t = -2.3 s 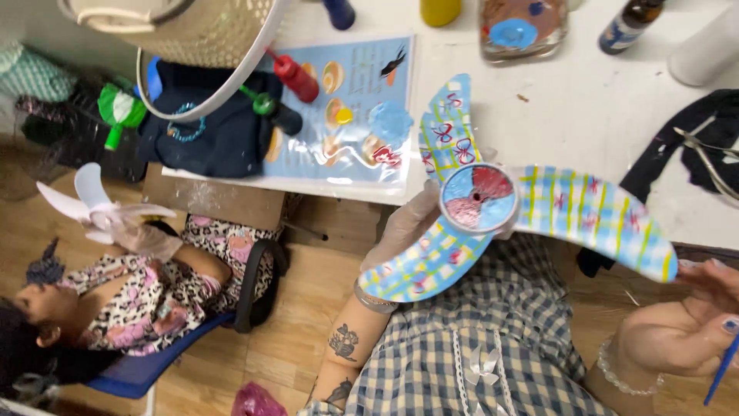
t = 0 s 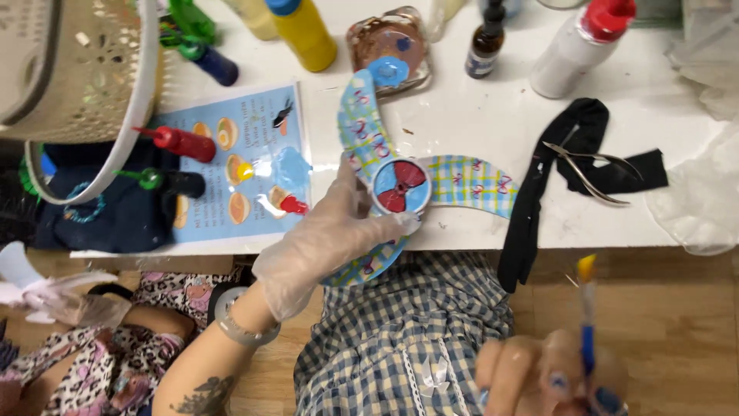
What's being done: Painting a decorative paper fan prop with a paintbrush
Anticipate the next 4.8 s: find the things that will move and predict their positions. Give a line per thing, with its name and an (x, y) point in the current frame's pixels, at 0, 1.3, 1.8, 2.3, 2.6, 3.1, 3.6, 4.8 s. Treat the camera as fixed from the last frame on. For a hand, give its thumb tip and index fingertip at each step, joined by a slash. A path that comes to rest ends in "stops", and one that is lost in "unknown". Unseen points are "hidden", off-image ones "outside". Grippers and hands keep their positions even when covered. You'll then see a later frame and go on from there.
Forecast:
blue-handled paintbrush: (588, 341) outside outside outside outside outside outside outside
left hand: (412, 219)/(381, 166) (382, 280)/(391, 301) (365, 272)/(391, 259) (366, 268)/(382, 283) (364, 268)/(381, 270) (363, 268)/(372, 274) (363, 265)/(369, 280) (360, 268)/(373, 270)
right hand: (594, 406)/(580, 408) outside outside outside outside outside outside outside

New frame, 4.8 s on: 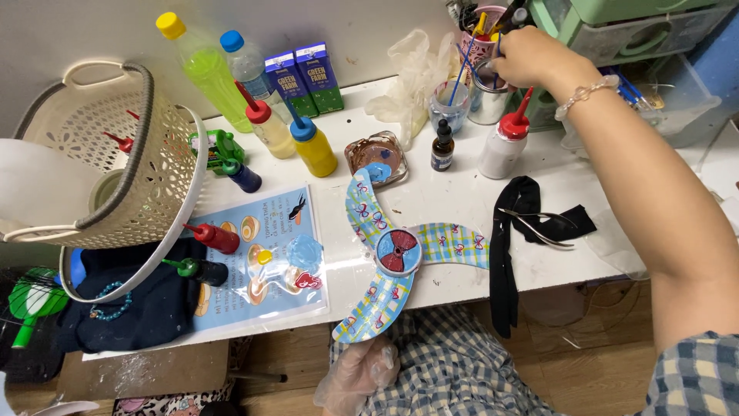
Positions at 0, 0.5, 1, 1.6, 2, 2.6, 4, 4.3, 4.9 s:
blue-handled paintbrush: (498, 55) (498, 59) (530, 154) (582, 309) (588, 303) (588, 290) (432, 272) (351, 276) (355, 279)
left hand: (368, 338)/(380, 338) (367, 337)/(376, 348) (365, 340)/(386, 361) (373, 339)/(384, 352) (374, 341)/(382, 349) (375, 340)/(390, 355) (376, 343)/(398, 331) (372, 341)/(390, 345) (377, 337)/(396, 345)
right hand: (496, 60)/(509, 76) (496, 57)/(509, 60) unknown

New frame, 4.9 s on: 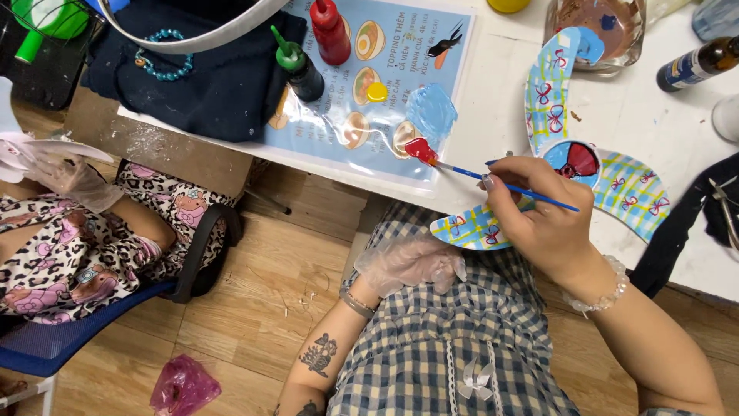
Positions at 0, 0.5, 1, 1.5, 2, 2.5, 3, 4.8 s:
blue-handled paintbrush: (503, 185) (511, 183) (506, 184) (564, 173) (505, 186) (491, 187) (504, 187) outside
right hand: (493, 171)/(494, 170) (498, 166)/(500, 164) (497, 169)/(498, 165) (563, 164)/(569, 156) (495, 173)/(502, 167) (479, 173)/(484, 170) (495, 171)/(498, 170) outside

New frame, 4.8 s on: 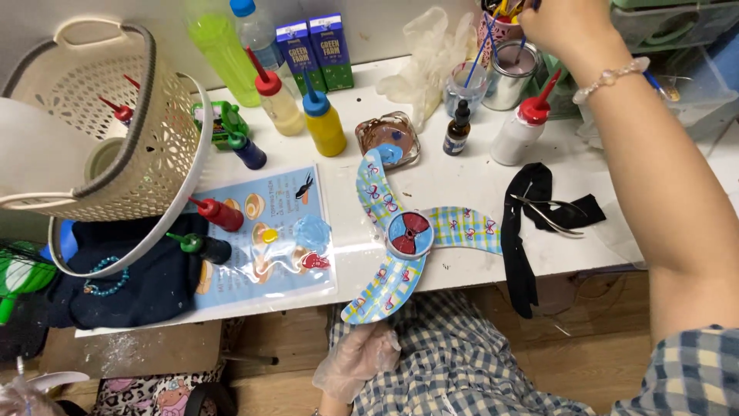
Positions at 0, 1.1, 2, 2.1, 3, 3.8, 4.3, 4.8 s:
blue-handled paintbrush: (527, 29) outside hidden hidden (362, 269) (353, 265) stops
right hand: (531, 9)/(541, 1) outside/(557, 17) (531, 78)/(534, 79) (492, 149)/(494, 140) (355, 265)/(355, 269) (344, 263)/(345, 266) (349, 260)/(350, 266) (343, 261)/(342, 266)

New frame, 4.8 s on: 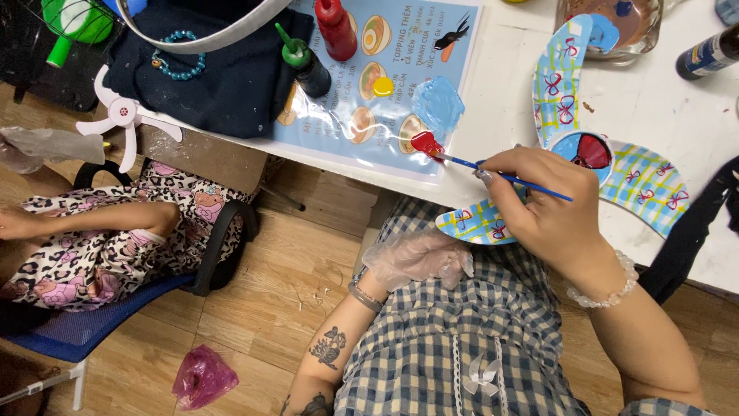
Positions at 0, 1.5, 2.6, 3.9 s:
blue-handled paintbrush: (502, 177) (503, 176) (516, 170) (511, 169)
right hand: (492, 169)/(485, 173) (492, 168)/(487, 175) (502, 162)/(498, 163) (498, 161)/(495, 163)

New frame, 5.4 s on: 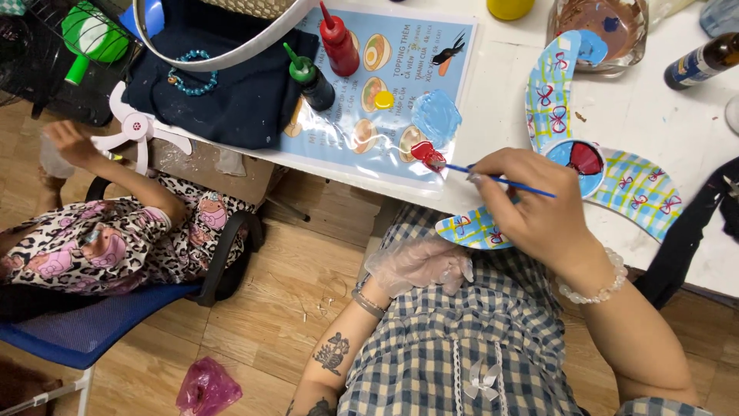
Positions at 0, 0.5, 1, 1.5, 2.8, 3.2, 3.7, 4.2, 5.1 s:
painted plaid three-blade fan: (574, 169) (574, 169) (574, 169) (574, 169) (574, 169) (574, 169) (574, 169) (574, 169) (594, 153)
blue-handled paintbrush: (495, 179) (507, 179) (498, 199) (487, 190) (494, 183) (500, 184) (552, 171) (720, 176) (702, 220)
left hand: (448, 240)/(465, 259) (449, 238)/(466, 256) (447, 240)/(464, 258) (447, 240)/(465, 260) (446, 240)/(462, 256) (447, 241)/(466, 258) (450, 243)/(473, 242) (454, 247)/(468, 270) (563, 227)/(536, 148)
right hand: (480, 172)/(475, 176) (490, 169)/(487, 174) (486, 190)/(481, 195) (474, 182)/(469, 186) (479, 175)/(474, 178) (487, 174)/(484, 182) (547, 161)/(544, 161) (716, 174)/(727, 175) (687, 201)/(693, 202)

